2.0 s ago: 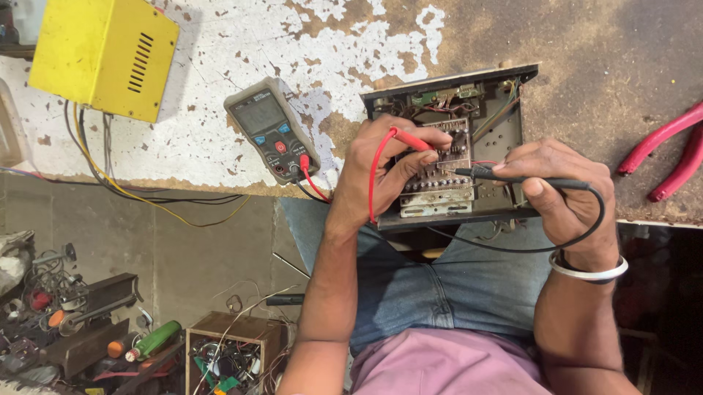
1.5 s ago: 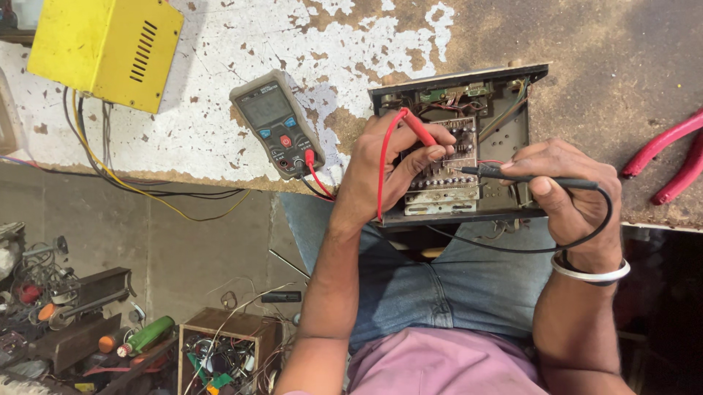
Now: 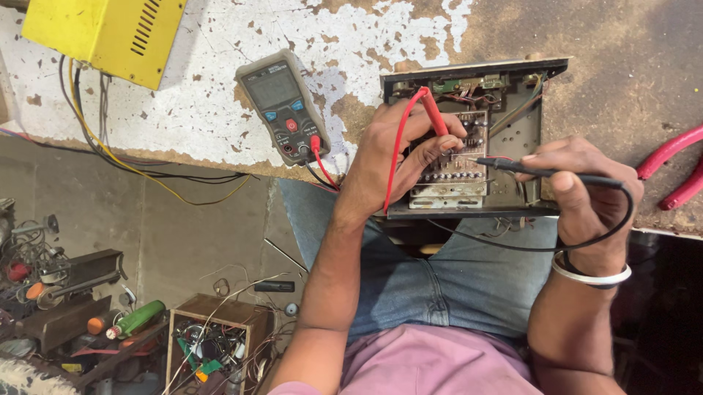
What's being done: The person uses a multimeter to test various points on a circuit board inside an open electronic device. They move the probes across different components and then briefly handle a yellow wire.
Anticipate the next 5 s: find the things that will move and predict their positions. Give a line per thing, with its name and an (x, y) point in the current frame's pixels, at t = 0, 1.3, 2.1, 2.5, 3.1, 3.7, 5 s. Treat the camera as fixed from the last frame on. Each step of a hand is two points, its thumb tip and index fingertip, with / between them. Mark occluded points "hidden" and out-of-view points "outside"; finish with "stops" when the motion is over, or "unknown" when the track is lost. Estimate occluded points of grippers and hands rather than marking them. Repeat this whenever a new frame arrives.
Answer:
red multimeter probe: (434, 113) (427, 140) (429, 132) (433, 133) (435, 134) (437, 150) (440, 148)
black multimeter probe: (543, 171) (561, 175) (561, 174) (570, 174) (617, 177) (583, 177) (581, 174)
left hand: (456, 144)/(457, 132) (457, 157)/(464, 139) (458, 152)/(460, 143) (469, 153)/(468, 143) (466, 158)/(465, 143) (468, 165)/(476, 143) (470, 168)/(473, 152)
right hand: (555, 176)/(534, 168) (570, 173)/(543, 169) (570, 172)/(542, 168) (578, 168)/(550, 164) (652, 172)/(607, 176) (598, 172)/(567, 168) (595, 169)/(564, 168)

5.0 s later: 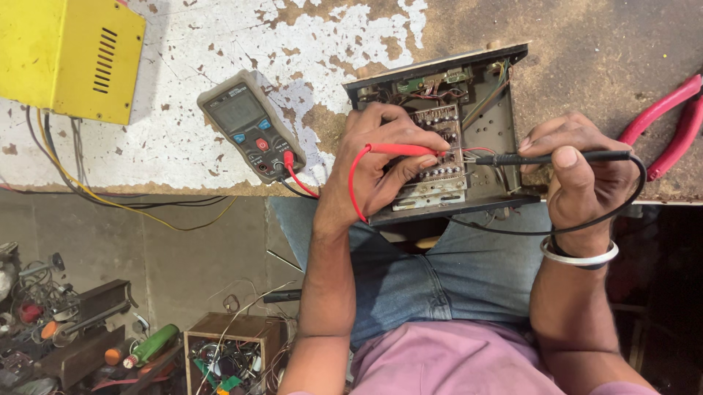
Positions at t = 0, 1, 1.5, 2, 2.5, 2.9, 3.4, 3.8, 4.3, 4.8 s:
red multimeter probe: (404, 149) (401, 150) (400, 148) (392, 139) (398, 143) (398, 142) (384, 138) (386, 134) (389, 136) (392, 140)
black multimeter probe: (549, 158) (544, 157) (549, 158) (538, 166) (537, 166) (536, 164) (531, 158) (527, 158) stops
left hand: (436, 165)/(438, 149) (435, 162)/(439, 144) (431, 161)/(433, 144) (426, 156)/(425, 142) (430, 160)/(430, 145) (429, 159)/(430, 144) (418, 145)/(423, 130) (420, 142)/(421, 131) (421, 146)/(422, 131) (424, 146)/(426, 133)
right hand: (560, 151)/(533, 153) (555, 149)/(529, 147) (560, 152)/(529, 152) (541, 163)/(519, 161) (542, 164)/(518, 162) (544, 161)/(519, 161) (538, 158)/(515, 150) (529, 160)/(510, 151) stops

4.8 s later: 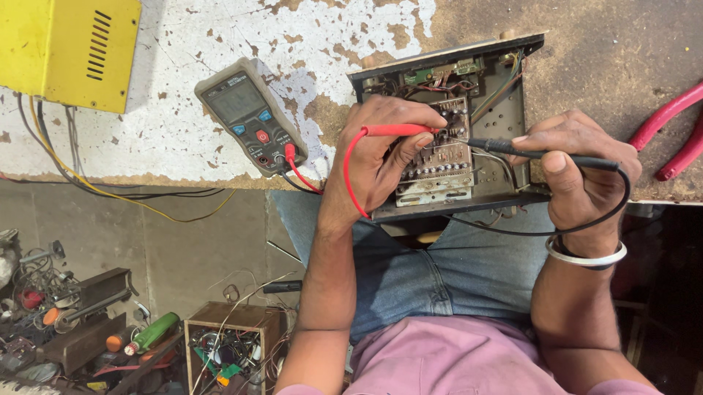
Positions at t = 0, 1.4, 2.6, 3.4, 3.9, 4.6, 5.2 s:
red multimeter probe: (400, 131) (379, 111) (381, 111) (386, 119) (384, 124) (391, 118) (370, 119)
black multimeter probe: (540, 154) (523, 163) (517, 159) (521, 163) (529, 163) (534, 163) (536, 163)
left hand: (433, 138)/(436, 124) (413, 118)/(416, 111) (414, 118)/(418, 115) (417, 126)/(421, 123) (420, 128)/(423, 125) (422, 122)/(426, 119) (403, 120)/(407, 121)
right hand: (541, 155)/(523, 144) (519, 168)/(508, 146) (515, 168)/(506, 148) (525, 172)/(509, 151) (532, 171)/(517, 151) stops

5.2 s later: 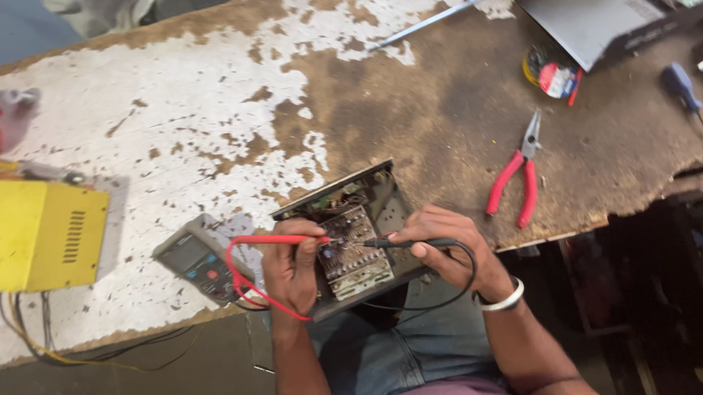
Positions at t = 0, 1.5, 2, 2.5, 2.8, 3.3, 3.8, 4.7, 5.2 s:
red multimeter probe: (288, 239) (282, 245) (282, 262) (295, 255) (285, 246) (258, 246) (240, 237) (276, 234) (279, 231)
black multimeter probe: (409, 242) (421, 243) (433, 279) (424, 260) (453, 272) (382, 268) (370, 281) (364, 294) (361, 293)
left hand: (312, 234)/(317, 233) (309, 255)/(309, 242) (319, 262)/(320, 237) (328, 256)/(326, 232) (318, 253)/(315, 231) (293, 252)/(297, 245) (267, 243)/(285, 244) (297, 239)/(294, 253) (299, 238)/(294, 246)
right hand: (410, 251)/(398, 236) (415, 254)/(411, 233) (423, 298)/(410, 279) (396, 268)/(408, 246) (414, 273)/(435, 252) (347, 270)/(362, 258) (338, 282)/(350, 272) (341, 294)/(335, 281) (339, 295)/(332, 284)

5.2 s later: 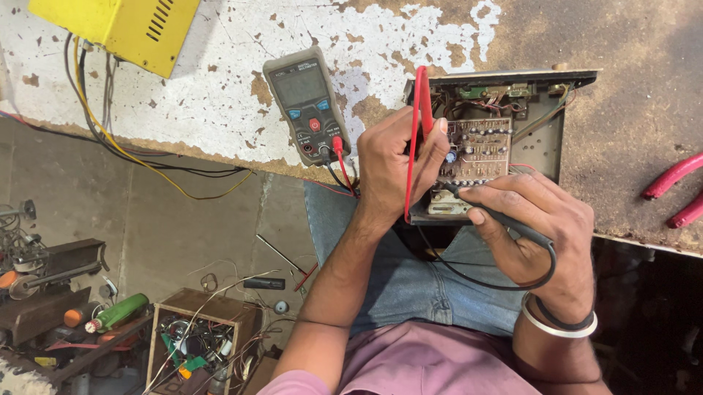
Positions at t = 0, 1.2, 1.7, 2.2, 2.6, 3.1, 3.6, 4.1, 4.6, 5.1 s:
red multimeter probe: (426, 105) (427, 98) (426, 96) (425, 94) (423, 96) (424, 102) (435, 108) (453, 143) stops
black multimeter probe: (501, 217) (500, 217) (499, 216) (498, 217) (523, 212) (516, 212) stops
left hand: (447, 123)/(434, 131) (448, 119)/(433, 130) (446, 119)/(429, 131) (446, 119)/(430, 130) (446, 118)/(428, 130) (451, 123)/(434, 137) (458, 134)/(441, 143) (465, 153)/(456, 148) stops
right hand: (467, 207)/(468, 192) (464, 206)/(466, 192) (464, 206)/(466, 190) (464, 207)/(467, 191) (485, 199)/(491, 185) (481, 199)/(484, 185) stops

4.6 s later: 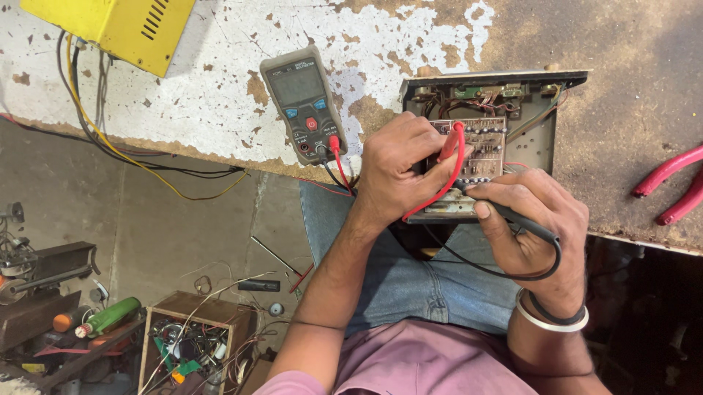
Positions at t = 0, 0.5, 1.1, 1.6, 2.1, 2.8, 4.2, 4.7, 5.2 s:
red multimeter probe: (450, 143) (451, 142) (451, 142) (449, 141) (448, 140) (450, 144) (470, 157) (465, 160) (444, 156)
black multimeter probe: (509, 214) (509, 213) (508, 214) (517, 213) (514, 212) (513, 213) (510, 219) (522, 226) (530, 231)
left hand: (460, 156)/(454, 145) (462, 156)/(456, 146) (460, 154)/(451, 149) (466, 152)/(454, 147) (471, 156)/(455, 147) (471, 159)/(454, 151) (475, 178)/(474, 151) (480, 175)/(480, 160) (467, 169)/(466, 164)
right hand: (474, 200)/(477, 189) (475, 200)/(477, 189) (476, 201)/(479, 191) (485, 197)/(488, 188) (482, 196)/(488, 190) (480, 199)/(484, 189) (474, 203)/(481, 197) (489, 208)/(495, 199) (499, 219)/(511, 207)

